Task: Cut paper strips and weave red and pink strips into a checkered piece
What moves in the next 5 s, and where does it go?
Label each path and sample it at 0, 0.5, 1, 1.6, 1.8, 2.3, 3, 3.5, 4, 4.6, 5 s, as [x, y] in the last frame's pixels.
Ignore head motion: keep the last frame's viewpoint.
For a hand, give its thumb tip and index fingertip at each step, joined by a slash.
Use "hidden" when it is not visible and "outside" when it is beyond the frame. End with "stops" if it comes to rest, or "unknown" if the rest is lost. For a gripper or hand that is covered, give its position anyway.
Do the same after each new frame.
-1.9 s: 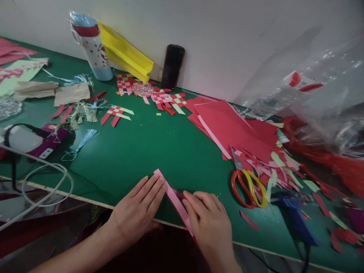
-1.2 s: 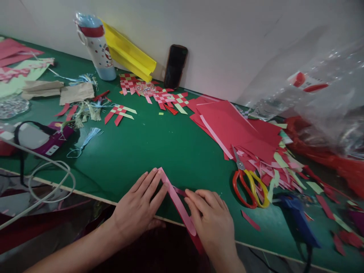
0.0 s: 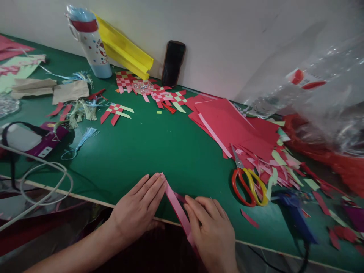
purple craft knife: [181, 199] [180, 196] [178, 194] [179, 192] [178, 192] [178, 191] [178, 192] [176, 189] [177, 188] [176, 186] [176, 185]
right hand: [189, 205]/[185, 197] [188, 202]/[185, 195] [186, 199]/[183, 193] [185, 197]/[182, 191] [185, 198]/[182, 191] [184, 197]/[182, 191] [184, 198]/[181, 191] [183, 194]/[180, 188] [183, 193]/[180, 187] [182, 191]/[179, 186] [181, 190]/[179, 185]

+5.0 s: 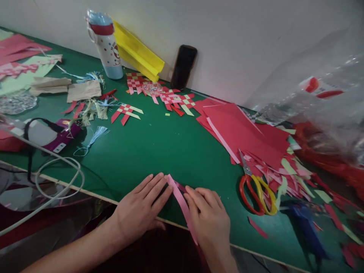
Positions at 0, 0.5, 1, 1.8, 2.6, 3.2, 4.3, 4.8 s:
purple craft knife: [183, 188] [180, 186] [181, 185] [216, 179] stops
bunch of pink and red paper strips: [185, 208] [185, 208] [185, 208] [191, 220] [186, 204] [206, 201] [205, 135] [204, 139]
right hand: [189, 194]/[186, 188] [187, 192]/[184, 185] [187, 190]/[184, 184] [203, 209]/[204, 190] [218, 246]/[196, 223] [226, 209]/[211, 197] [206, 132]/[200, 140] [207, 131]/[201, 133]

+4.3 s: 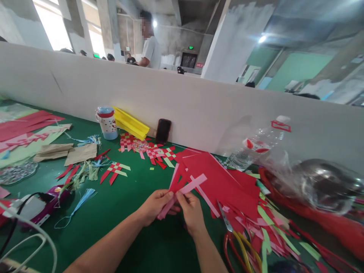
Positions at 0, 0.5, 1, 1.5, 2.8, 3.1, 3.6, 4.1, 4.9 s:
bunch of pink and red paper strips: [177, 193] [178, 197] [188, 201] hidden [171, 196] [168, 202] [166, 201] [169, 198] [169, 200]
red paper strip: hidden hidden hidden hidden [209, 217] [209, 217] [209, 217] [209, 217] [196, 197]
left hand: [177, 191]/[180, 199] [179, 197]/[179, 197] [185, 207]/[181, 214] [175, 194]/[175, 195] [177, 197]/[178, 189] [177, 197]/[177, 197] [171, 192]/[175, 193] [174, 194]/[173, 194] [172, 198]/[175, 193]
right hand: [178, 191]/[175, 197] [178, 190]/[176, 189] [192, 187]/[184, 189] unknown

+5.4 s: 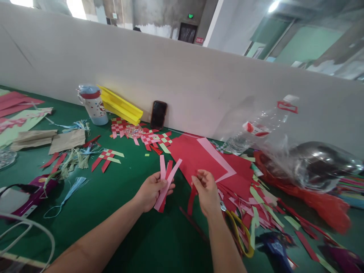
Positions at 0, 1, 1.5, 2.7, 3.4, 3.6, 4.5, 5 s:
purple craft knife: [193, 224] [193, 224] [193, 224] [193, 224] [193, 224] [193, 224] [223, 197] hidden
bunch of pink and red paper strips: [166, 184] [171, 185] [174, 184] [198, 165] stops
red paper strip: [192, 197] [183, 197] [188, 211] hidden hidden hidden hidden hidden
pink paper strip: hidden hidden hidden [217, 178] [183, 191] [175, 203] [160, 190] [174, 200]
left hand: [170, 180]/[170, 175] [173, 179]/[173, 179] [175, 180]/[175, 182] unknown
right hand: [193, 176]/[195, 173] [180, 179]/[176, 177] [180, 181]/[176, 180] [216, 152]/[216, 149] [183, 183]/[174, 178] [191, 189]/[189, 172] [214, 193]/[215, 191] [182, 187]/[178, 183]

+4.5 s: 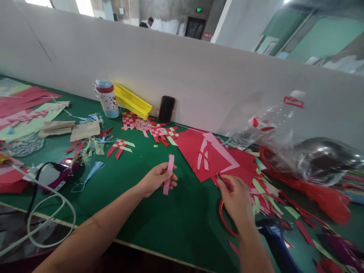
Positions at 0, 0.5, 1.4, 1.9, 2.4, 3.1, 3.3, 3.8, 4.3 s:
pink paper strip: [169, 174] [182, 184] [174, 178] [183, 175] [186, 177] [184, 177] [187, 179] [183, 198] [189, 192]
left hand: [176, 170]/[175, 169] [182, 178]/[185, 184] [179, 176]/[178, 171] [175, 179]/[175, 162] [173, 186]/[180, 182] [169, 176]/[173, 164] [169, 175]/[170, 175] [173, 173]/[175, 174] [187, 183]/[187, 185]
right hand: [218, 179]/[219, 178] [189, 173]/[185, 170] [192, 171]/[192, 163] [194, 171]/[195, 170] [196, 168]/[195, 167] [198, 171]/[197, 167] [205, 167]/[209, 161] [180, 181]/[178, 172] [188, 174]/[189, 169]

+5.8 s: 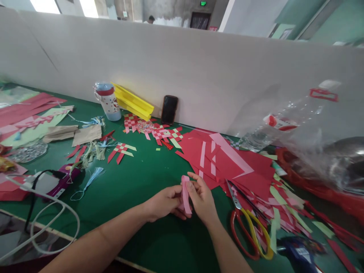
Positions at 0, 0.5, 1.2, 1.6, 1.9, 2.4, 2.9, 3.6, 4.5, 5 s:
pink paper strip: [185, 195] [188, 192] [188, 190] [189, 190] [188, 188] [188, 189] [185, 196] [187, 189] [187, 193] [184, 190]
left hand: [190, 200]/[194, 197] [189, 206]/[194, 202] [192, 199]/[191, 196] [191, 202]/[190, 195] [191, 202]/[189, 195] [190, 204]/[191, 195] [190, 193]/[191, 195] [190, 193]/[189, 199] [190, 195]/[191, 197] [189, 190]/[187, 199]
right hand: [188, 182]/[187, 174] [191, 181]/[194, 172] [192, 182]/[196, 172] [193, 182]/[196, 172] [189, 182]/[190, 173] [194, 180]/[192, 184] [190, 182]/[188, 185] [193, 181]/[190, 183] [197, 180]/[193, 182] [189, 183]/[187, 184]

